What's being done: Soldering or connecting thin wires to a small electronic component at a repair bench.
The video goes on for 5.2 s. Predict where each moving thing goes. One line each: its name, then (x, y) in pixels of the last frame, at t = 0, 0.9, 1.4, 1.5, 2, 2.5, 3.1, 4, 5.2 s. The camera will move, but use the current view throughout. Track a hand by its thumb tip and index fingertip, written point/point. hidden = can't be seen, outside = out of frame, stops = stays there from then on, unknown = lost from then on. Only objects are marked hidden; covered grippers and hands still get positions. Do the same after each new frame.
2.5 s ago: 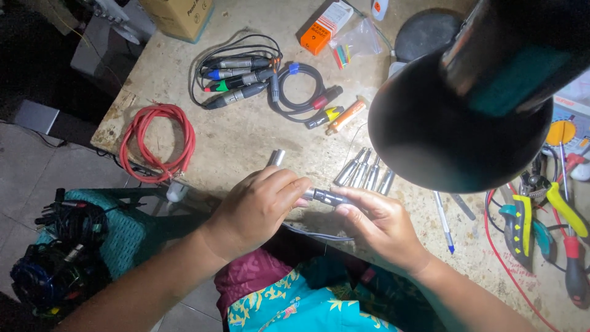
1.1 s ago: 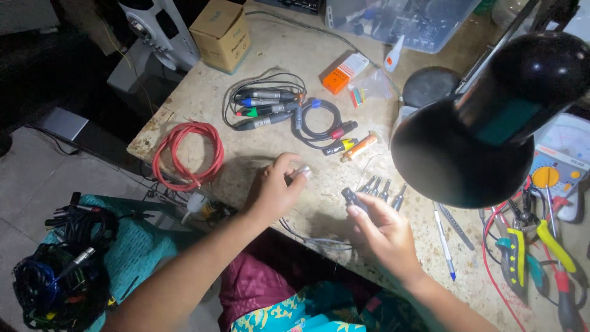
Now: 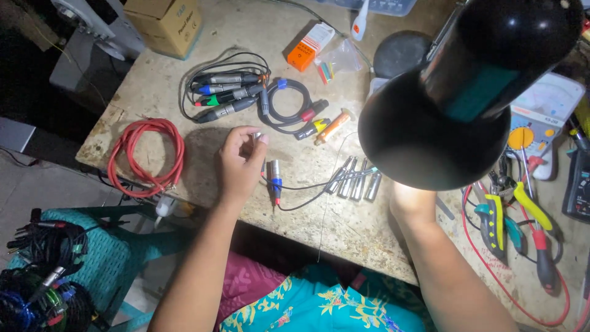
Y-splitter cable with black XLR socket and red and blue plugs: (339, 181) (336, 193) (343, 197) (354, 162) (343, 170) (344, 171) (344, 171) (341, 179) (337, 178)
silver XLR-to-jack adapter: (257, 138) (344, 176) (352, 185) stops
silver XLR-to-jack adapter: (336, 178) (325, 159) (319, 148) (314, 146) (321, 147) (317, 150) (317, 151) (317, 152) (316, 158)
left hand: (263, 139)/(259, 132) (343, 186)/(340, 164) (310, 163)/(314, 146) (311, 146)/(311, 136) (306, 138)/(313, 133) (302, 133)/(311, 136) (308, 144)/(315, 136) (312, 153)/(314, 132) (319, 162)/(314, 145)
right hand: (376, 150)/(364, 157) (358, 164)/(366, 146) (360, 160)/(369, 143) (353, 165)/(361, 149) (338, 175)/(341, 157) (341, 176)/(345, 155) (341, 176)/(343, 155) (337, 185)/(333, 170) (338, 186)/(333, 172)

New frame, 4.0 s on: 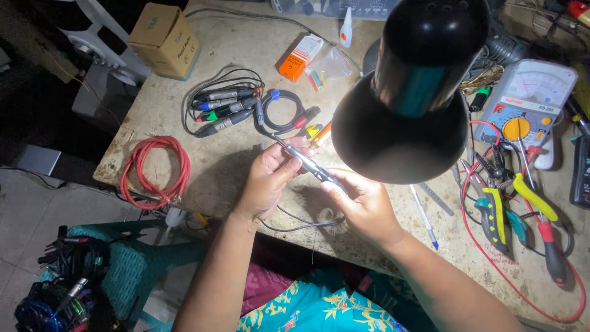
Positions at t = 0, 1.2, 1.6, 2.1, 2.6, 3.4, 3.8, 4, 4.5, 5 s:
Y-splitter cable with black XLR socket and red and blue plugs: (330, 180) (326, 179) (327, 213) (328, 217) (333, 212) (337, 212) (332, 214) (337, 212) (342, 196) (345, 194)
silver XLR-to-jack adapter: (297, 155) (296, 160) (309, 210) (313, 215) (317, 210) (319, 213) (317, 209) (316, 200) (313, 175) (319, 174)
left hand: (302, 157)/(304, 137) (307, 165)/(303, 149) (308, 216)/(313, 202) (312, 219)/(318, 208) (312, 217)/(317, 202) (323, 213)/(324, 203) (318, 216)/(319, 203) (274, 185)/(279, 169) (319, 187)/(322, 170) (324, 185)/(324, 170)
right hand: (326, 186)/(322, 171) (327, 187)/(322, 174) (330, 218)/(323, 204) (329, 222)/(324, 208) (332, 218)/(323, 205) (330, 215)/(322, 203) (330, 219)/(321, 209) (338, 221)/(328, 212) (344, 202)/(329, 204) (347, 204)/(333, 207)

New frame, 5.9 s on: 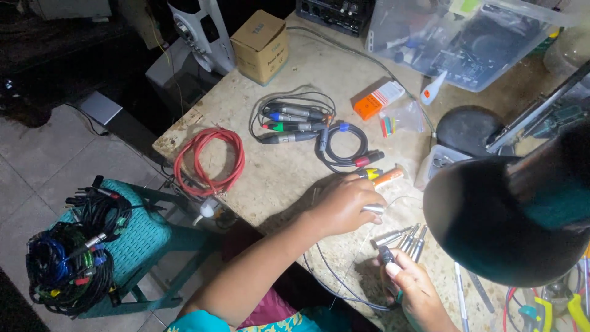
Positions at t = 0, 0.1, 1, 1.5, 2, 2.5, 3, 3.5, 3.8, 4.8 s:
Y-splitter cable with black XLR socket and red and blue plugs: (387, 257) (387, 255) (385, 253) (383, 254) (391, 246) (389, 246) (390, 246) (386, 247) (389, 245) (390, 244)
left hand: (380, 221)/(383, 205) (381, 221)/(384, 206) (379, 217)/(386, 204) (382, 214)/(387, 202) (375, 204)/(376, 202) (381, 208)/(380, 199) stops
right hand: (389, 267)/(371, 262) (390, 265)/(371, 260) (378, 267)/(371, 253) (378, 267)/(375, 268) (386, 257)/(374, 248) (385, 257)/(373, 248) (386, 257)/(373, 246) (382, 261)/(370, 244) (385, 258)/(372, 243) (389, 257)/(378, 239)

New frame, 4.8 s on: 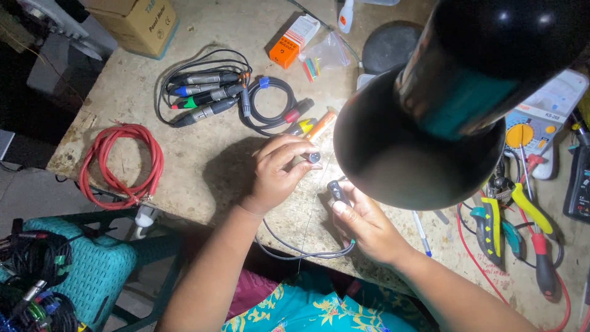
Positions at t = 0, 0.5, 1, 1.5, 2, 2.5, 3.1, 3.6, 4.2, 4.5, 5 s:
Y-splitter cable with black XLR socket and red and blue plugs: (337, 194) (335, 203) (334, 206) (330, 212) (327, 217) (326, 217) (328, 217) (322, 223) (314, 224) (313, 219) (313, 219)
silver XLR-to-jack adapter: (312, 157) (322, 167) (309, 164) stops
thin black cable with green-collared XLR plug: (199, 101) (199, 101) (199, 101) (199, 101) (199, 101) (199, 101) (199, 101) (214, 99) (202, 105) (277, 257) outside
left hand: (319, 161)/(316, 151) (322, 174)/(330, 160) (219, 133)/(221, 126) (234, 153)/(235, 148) (234, 153)/(235, 149) (235, 153)/(235, 149) (233, 152)/(233, 147) (196, 107)/(204, 93) (180, 115)/(188, 103) (270, 248)/(289, 245) outside
right hand: (339, 207)/(325, 192) (331, 216)/(325, 202) (329, 219)/(323, 203) (325, 226)/(319, 206) (321, 232)/(317, 210) (320, 232)/(316, 210) (319, 233)/(315, 211) (318, 236)/(316, 212) (321, 237)/(322, 213) (323, 284)/(302, 276) outside

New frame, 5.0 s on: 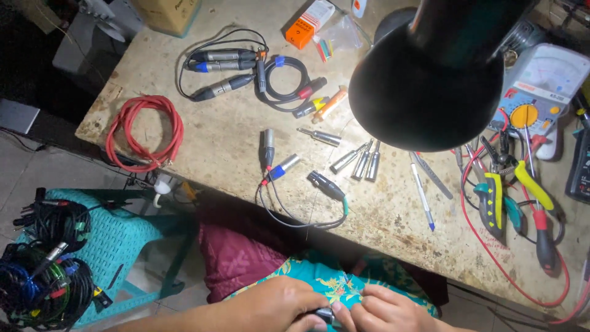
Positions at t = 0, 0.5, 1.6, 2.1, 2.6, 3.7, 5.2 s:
Y-splitter cable with black XLR socket and red and blue plugs: (325, 185) (325, 185) (322, 173) (308, 193) (307, 201) (304, 197) (331, 164)
thin black cable with green-collared XLR plug: (321, 315) (301, 273) (268, 185) (289, 192) (293, 201) (290, 200) (267, 173)
left hand: (324, 325)/(322, 317) (311, 288)/(322, 265) (284, 195)/(282, 172) (290, 199)/(296, 182) (298, 205)/(303, 188) (295, 207)/(290, 198) (270, 179)/(279, 168)
right hand: (342, 309)/(338, 305) (332, 264)/(341, 239) (327, 180)/(321, 166) (312, 201)/(307, 184) (309, 206)/(305, 192) (309, 205)/(304, 194) (335, 177)/(323, 172)

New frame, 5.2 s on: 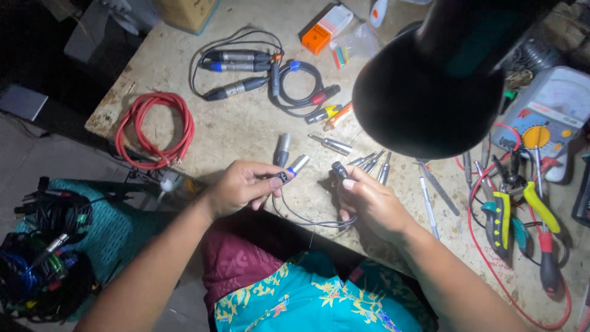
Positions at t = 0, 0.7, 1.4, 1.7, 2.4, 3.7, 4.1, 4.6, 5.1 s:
Y-splitter cable with black XLR socket and red and blue plugs: (341, 172) (347, 172) (364, 159) (362, 161) (367, 163) (351, 163) (349, 167) (349, 168) (357, 169)
thin black cable with green-collared XLR plug: (277, 177) (275, 169) (277, 33) outside (322, 133) (309, 140) stops
flat grey metal file: (441, 191) (441, 191) (441, 191) (441, 191) (441, 191) (441, 191) (441, 191) (435, 173) (428, 171)
left hand: (278, 184)/(288, 173) (277, 172)/(283, 167) (281, 34)/(277, 32) outside (319, 150)/(336, 140) (356, 168)/(357, 150) (346, 166)/(353, 152) (358, 176)/(359, 152) (365, 179)/(359, 161)
right hand: (344, 186)/(332, 180) (348, 184)/(331, 174) (360, 168)/(356, 156) (361, 172)/(360, 150) (363, 172)/(365, 143) (351, 184)/(360, 166) (439, 176)/(442, 167) (431, 182)/(431, 173) (407, 178)/(406, 164)

